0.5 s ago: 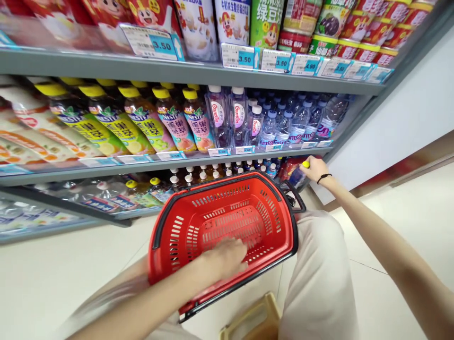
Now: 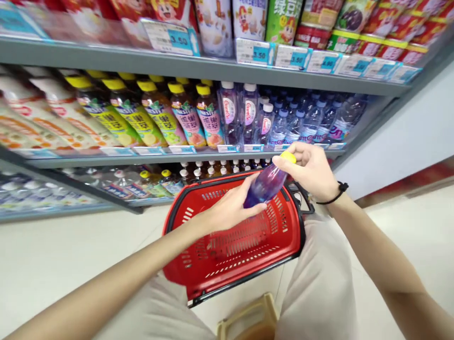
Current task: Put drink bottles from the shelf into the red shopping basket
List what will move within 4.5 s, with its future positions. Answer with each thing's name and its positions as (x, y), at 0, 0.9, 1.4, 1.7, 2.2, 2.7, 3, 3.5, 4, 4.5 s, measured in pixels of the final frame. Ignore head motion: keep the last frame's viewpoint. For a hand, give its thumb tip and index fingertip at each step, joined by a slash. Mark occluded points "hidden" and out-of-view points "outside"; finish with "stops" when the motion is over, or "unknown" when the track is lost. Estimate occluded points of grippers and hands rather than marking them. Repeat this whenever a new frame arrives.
blue-label bottle with yellow cap: (268, 182) (223, 185) (218, 190) (219, 190) (221, 191) (226, 192) (228, 192) (220, 186) (212, 190) (208, 188)
left hand: (265, 207)/(260, 179) (217, 165)/(226, 165) (214, 171)/(219, 167) (215, 172)/(219, 168) (217, 172)/(222, 169) (221, 171)/(224, 168) (218, 170)/(220, 172) (206, 161)/(219, 163) (197, 156)/(215, 160) (190, 157)/(209, 160)
right hand: (273, 158)/(286, 162) (243, 190)/(235, 207) (240, 196)/(233, 210) (241, 197)/(233, 211) (242, 197)/(233, 212) (247, 192)/(236, 214) (250, 192)/(240, 216) (247, 195)/(234, 211) (241, 205)/(231, 208) (242, 194)/(228, 212)

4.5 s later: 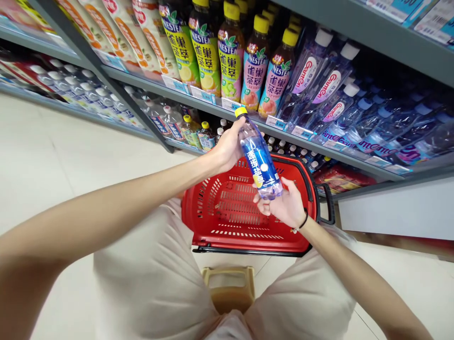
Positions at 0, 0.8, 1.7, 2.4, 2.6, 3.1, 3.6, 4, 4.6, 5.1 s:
right hand: (280, 177)/(260, 188) (277, 182)/(261, 191) (261, 195)/(261, 186) (263, 194)/(261, 187) (263, 194)/(261, 186) (262, 194)/(261, 189) (261, 195)/(260, 188) (260, 195)/(259, 187) (261, 194)/(260, 189) (283, 178)/(269, 186)

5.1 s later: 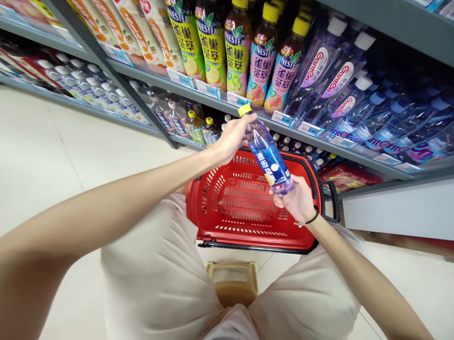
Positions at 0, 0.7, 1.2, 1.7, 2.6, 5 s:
blue-label bottle with yellow cap: (267, 153) (269, 152) (271, 156) (263, 183) (254, 182) (246, 181)
blue-label bottle with yellow cap: (327, 161) (327, 161) (327, 161) (327, 161) (327, 161) (332, 175)
left hand: (258, 115)/(263, 125) (264, 114)/(254, 120) (260, 112)/(254, 123) (266, 162)/(248, 166) (248, 180)/(248, 174) (193, 150)/(182, 159)
right hand: (289, 174)/(274, 183) (294, 172)/(276, 188) (296, 173)/(280, 199) (277, 193)/(277, 187) (278, 205)/(277, 198) (330, 170)/(334, 171)

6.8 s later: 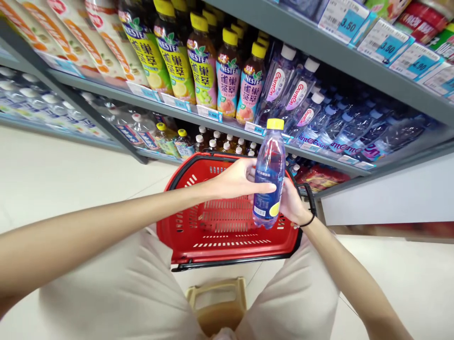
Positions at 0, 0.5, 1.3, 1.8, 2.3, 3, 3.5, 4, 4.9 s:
blue-label bottle with yellow cap: (269, 176) (258, 181) (257, 184) (257, 184) (255, 183) (244, 176) (246, 171) (252, 169) (256, 166)
left hand: (276, 190)/(272, 177) (268, 176)/(261, 162) (266, 177)/(260, 165) (266, 177)/(260, 165) (258, 155)/(255, 165) (241, 144)/(240, 154) (242, 141)/(247, 149) (248, 145)/(248, 147) (251, 146)/(250, 143)
right hand: (277, 173)/(261, 186) (267, 183)/(244, 205) (266, 186)/(242, 205) (265, 187)/(244, 205) (264, 187)/(244, 201) (248, 196)/(248, 194) (252, 193)/(256, 191) (266, 181)/(254, 193) (273, 178)/(254, 186)

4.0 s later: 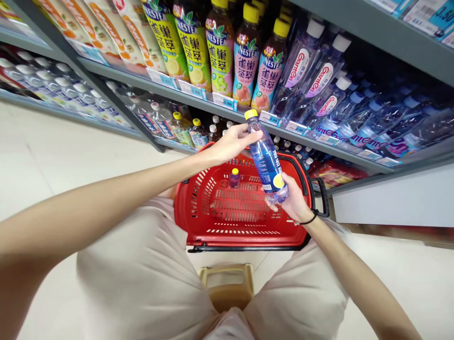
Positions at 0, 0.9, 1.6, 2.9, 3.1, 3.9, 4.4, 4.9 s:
blue-label bottle with yellow cap: (267, 160) (271, 157) (273, 160) (267, 154) (268, 153) (265, 156) (259, 163) (260, 167)
left hand: (265, 133)/(263, 137) (268, 134)/(266, 132) (278, 141)/(266, 134) (265, 129)/(254, 132) (266, 128)/(257, 130) (260, 136)/(262, 131) (264, 131)/(261, 140) (256, 125)/(250, 134)
right hand: (281, 172)/(268, 184) (288, 169)/(268, 177) (284, 173)/(268, 187) (279, 174)/(269, 183) (281, 173)/(267, 182) (278, 173)/(266, 181) (257, 192)/(266, 189) (271, 183)/(269, 184)

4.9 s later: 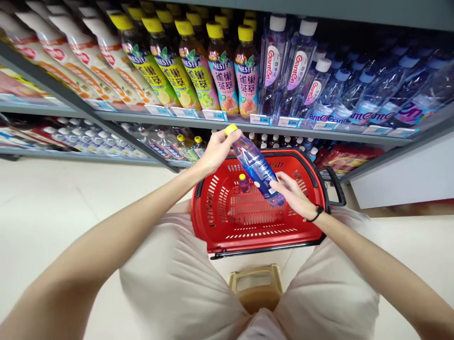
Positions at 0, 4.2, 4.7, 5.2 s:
blue-label bottle with yellow cap: (257, 168) (256, 182) stops
light blue bottle with white cap: (311, 155) hidden (331, 158) (334, 157)
right hand: (269, 182)/(269, 183) (302, 154)/(305, 152) (336, 155)/(344, 152) (341, 141)/(362, 138)

